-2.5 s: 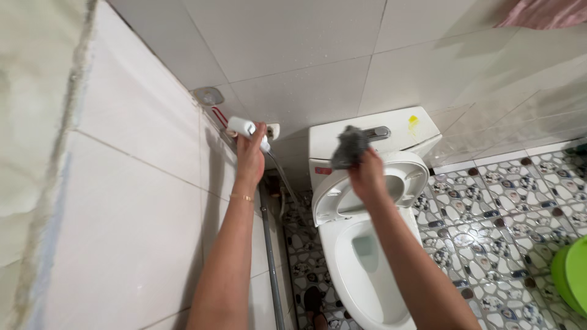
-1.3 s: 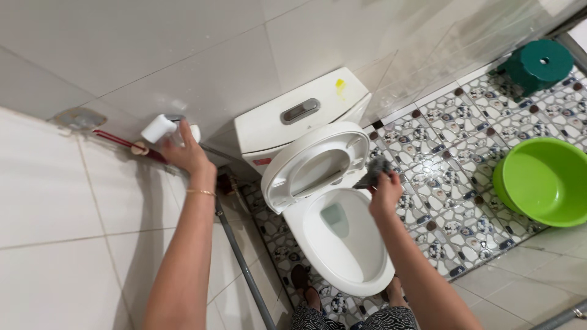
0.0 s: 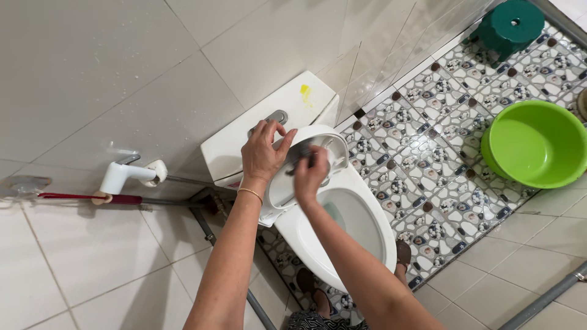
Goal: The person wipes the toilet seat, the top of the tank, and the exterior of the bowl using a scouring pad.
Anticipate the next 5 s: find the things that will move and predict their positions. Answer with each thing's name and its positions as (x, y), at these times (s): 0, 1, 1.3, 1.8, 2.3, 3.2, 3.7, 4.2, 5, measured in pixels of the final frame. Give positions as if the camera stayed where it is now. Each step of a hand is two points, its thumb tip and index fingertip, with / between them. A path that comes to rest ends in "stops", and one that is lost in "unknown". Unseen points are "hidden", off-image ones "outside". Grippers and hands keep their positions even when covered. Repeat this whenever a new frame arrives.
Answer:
dark gray scouring pad: (304, 157) (283, 175) (344, 158) (338, 153) (334, 154) (340, 156) (343, 170) (336, 178) (338, 181)
left hand: (295, 131)/(280, 137) (305, 141)/(287, 134) (302, 139)/(290, 131) (308, 142)/(296, 131) (310, 139)/(296, 131) (306, 138)/(292, 131) (309, 136)/(296, 127) (306, 138)/(294, 128) (302, 143)/(289, 134)
right hand: (308, 158)/(310, 149) (278, 172)/(281, 166) (345, 157)/(346, 155) (343, 152)/(344, 152) (336, 158)/(338, 156) (343, 155)/(344, 155) (344, 169)/(344, 169) (341, 176)/(341, 175) (335, 181)/(337, 178)

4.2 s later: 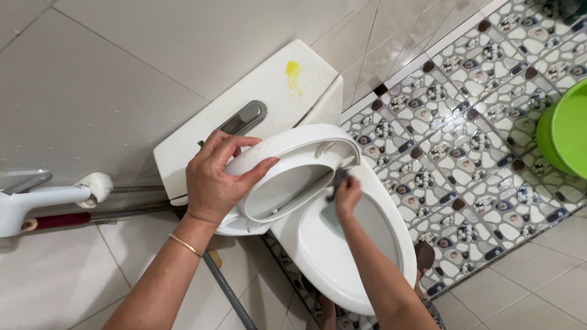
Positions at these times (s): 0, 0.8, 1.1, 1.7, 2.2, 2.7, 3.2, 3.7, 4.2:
dark gray scouring pad: (339, 181) (341, 185) (279, 222) (241, 220) (237, 227) (238, 219) (239, 230) (240, 226) (244, 225)
left hand: (277, 161)/(256, 145) (269, 170)/(248, 155) (267, 167)/(245, 155) (258, 169)/(234, 157) (256, 170)/(233, 156) (251, 168)/(227, 152) (249, 168)/(226, 155) (251, 171)/(226, 158) (254, 173)/(231, 161)
right hand: (345, 179)/(346, 177) (338, 185)/(340, 181) (282, 219)/(282, 217) (233, 223)/(232, 216) (239, 215)/(233, 208) (236, 221)/(226, 215) (242, 218)/(235, 213) (241, 227)/(235, 222) (248, 225)/(244, 222)

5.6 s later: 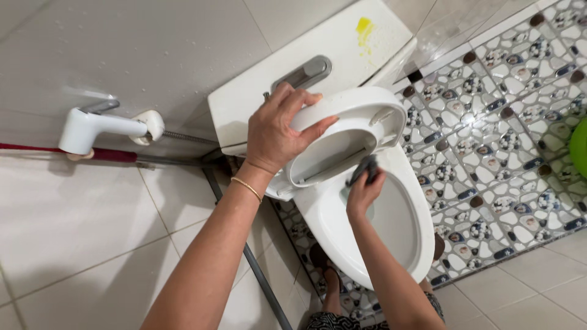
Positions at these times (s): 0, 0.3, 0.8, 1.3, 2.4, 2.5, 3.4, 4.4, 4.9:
dark gray scouring pad: (365, 170) (314, 180) (296, 182) (381, 150) (390, 130) (394, 136) (389, 131) (405, 104) (386, 98)
left hand: (336, 122)/(315, 106) (342, 116)/(320, 100) (339, 121)/(316, 106) (342, 119)/(320, 102) (345, 116)/(323, 98) (344, 118)/(323, 100) (342, 116)/(321, 99) (338, 123)/(293, 96) (337, 120)/(290, 83)
right hand: (367, 168)/(372, 162) (317, 176)/(315, 175) (303, 181)/(298, 174) (375, 162)/(370, 153) (392, 134)/(391, 132) (397, 131)/(396, 130) (389, 135)/(391, 132) (403, 101)/(398, 84) (396, 88)/(391, 80)

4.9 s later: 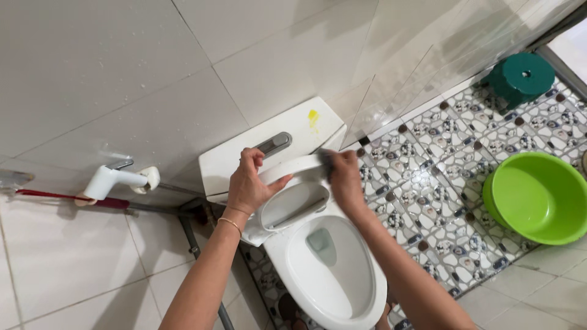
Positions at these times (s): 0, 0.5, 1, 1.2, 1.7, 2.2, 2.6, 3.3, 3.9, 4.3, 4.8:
dark gray scouring pad: (327, 161) (286, 163) (333, 159) (285, 168) (342, 169) (357, 182) (358, 182) (359, 185) (359, 189) (358, 183) (357, 189)
left hand: (293, 175)/(263, 153) (290, 180)/(262, 154) (289, 177)/(261, 156) (289, 181)/(267, 162) (290, 177)/(272, 169) (291, 174)/(272, 168) (292, 173)/(274, 166) (293, 173)/(275, 166) (291, 175)/(273, 170) stops
right hand: (332, 156)/(329, 150) (299, 176)/(286, 163) (327, 155)/(324, 149) (299, 182)/(285, 170) (347, 172)/(338, 159) (362, 185)/(358, 171) (363, 187)/(357, 173) (367, 187)/(361, 173) (362, 189)/(356, 180) (364, 187)/(359, 173) (363, 193)/(357, 179)

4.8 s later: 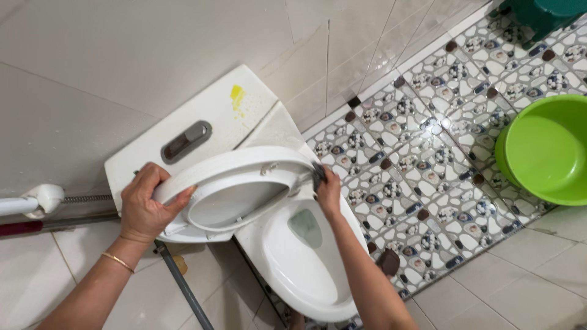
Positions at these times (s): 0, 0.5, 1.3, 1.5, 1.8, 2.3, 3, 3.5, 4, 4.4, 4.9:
dark gray scouring pad: (318, 177) (327, 180) (230, 175) (168, 190) (108, 229) (117, 183) (210, 116) (378, 241) (336, 194) (220, 135) (317, 155)
left hand: (196, 189)/(166, 188) (199, 186)/(169, 185) (147, 176)/(133, 163) (36, 212)/(49, 197) (41, 291)/(45, 277) outside/(48, 324) (68, 325)/(71, 309) (246, 290)/(242, 280) (239, 307)/(233, 297) (212, 282)/(207, 271) (96, 257)/(95, 244)
right hand: (324, 182)/(319, 166) (331, 183)/(325, 174) (238, 172)/(230, 150) (178, 192)/(161, 170) (127, 229)/(120, 215) (125, 182)/(121, 170) (220, 122)/(211, 107) (382, 244)/(380, 231) (343, 197)/(336, 177) (231, 139)/(216, 129) (323, 155)/(324, 148)

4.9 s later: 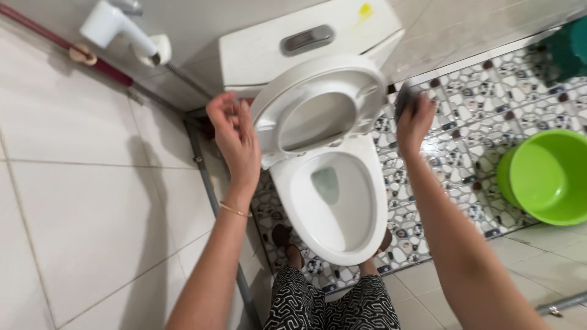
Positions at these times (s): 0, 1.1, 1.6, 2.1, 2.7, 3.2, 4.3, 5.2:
dark gray scouring pad: (405, 101) (285, 206) (277, 179) (270, 171) (302, 161) (333, 154) (371, 155) (369, 147)
left hand: (244, 107)/(238, 98) (241, 195)/(240, 191) (247, 199)/(246, 197) (253, 199)/(251, 196) (264, 200)/(261, 197) (276, 193)/(273, 192) (354, 166)/(348, 159) (355, 191)/(348, 186)
right hand: (411, 102)/(415, 96) (290, 204)/(279, 199) (284, 184)/(276, 177) (283, 186)/(272, 178) (306, 161)/(305, 156) (339, 157)/(336, 148) (372, 157)/(371, 146) (374, 156)/(372, 146)

